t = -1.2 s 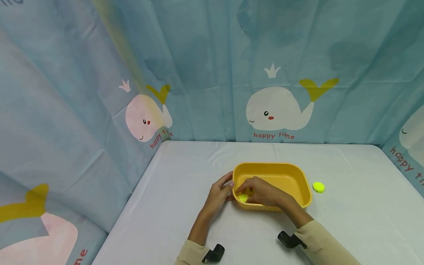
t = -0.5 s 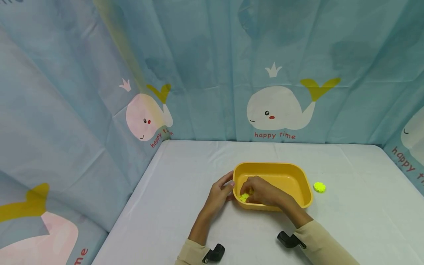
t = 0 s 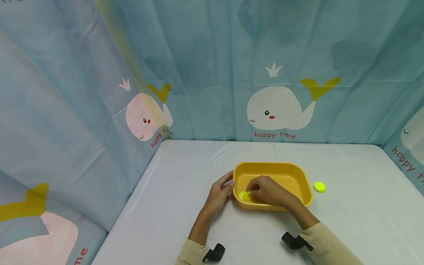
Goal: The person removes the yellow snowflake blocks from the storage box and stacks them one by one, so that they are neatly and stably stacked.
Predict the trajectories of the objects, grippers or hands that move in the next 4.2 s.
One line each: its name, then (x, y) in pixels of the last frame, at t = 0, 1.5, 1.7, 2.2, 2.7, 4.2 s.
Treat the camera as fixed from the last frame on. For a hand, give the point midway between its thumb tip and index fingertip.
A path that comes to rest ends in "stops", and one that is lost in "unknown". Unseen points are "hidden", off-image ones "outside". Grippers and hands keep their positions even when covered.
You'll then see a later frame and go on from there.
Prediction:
yellow snowflake block: (246, 196) (293, 176) (300, 176) (315, 178) (321, 181) (320, 186)
right hand: (245, 196) (293, 175) (300, 174) (318, 176) (326, 180) (327, 184)

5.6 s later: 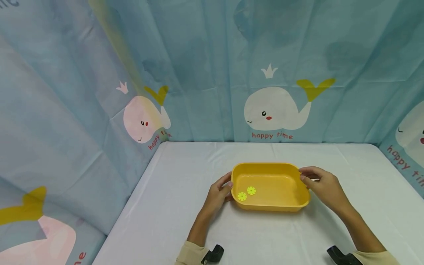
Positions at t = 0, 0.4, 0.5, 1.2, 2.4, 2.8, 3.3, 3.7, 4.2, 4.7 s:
yellow snowflake block: (251, 191) (251, 191) (251, 191) (251, 191) (251, 191) (251, 191) (251, 191) (252, 191) (255, 189) (269, 184)
right hand: (298, 175) (284, 177) (280, 177) (263, 183) (248, 192) (246, 194) (247, 194) (249, 194) (254, 189) (268, 184)

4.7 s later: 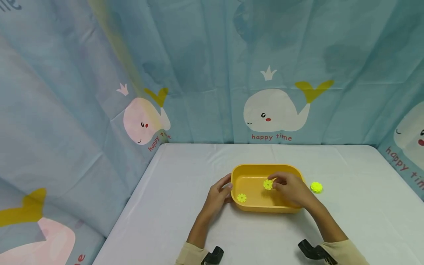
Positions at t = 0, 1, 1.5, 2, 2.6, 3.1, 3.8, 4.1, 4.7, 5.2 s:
yellow snowflake block: (268, 185) (295, 175) (307, 174) (316, 176) (320, 183) (318, 186) stops
right hand: (267, 185) (295, 174) (309, 173) (319, 176) (323, 183) (322, 185) (322, 186) (321, 184) (321, 185) (323, 175)

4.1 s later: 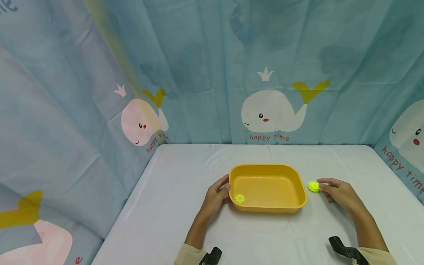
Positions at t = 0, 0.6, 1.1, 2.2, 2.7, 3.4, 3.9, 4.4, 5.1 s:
right hand: (319, 184) (318, 184) (320, 174) (266, 179) (250, 189) (239, 196) (237, 199) stops

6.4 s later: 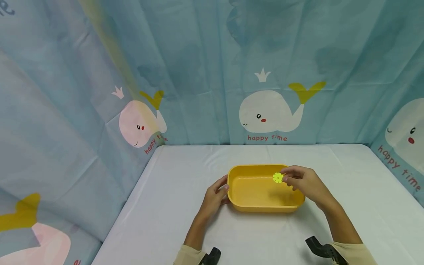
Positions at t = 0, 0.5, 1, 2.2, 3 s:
yellow snowflake block: (278, 177) (295, 175) (310, 175) (313, 184) (312, 185)
right hand: (278, 177) (297, 174) (312, 174) (318, 183) (317, 185)

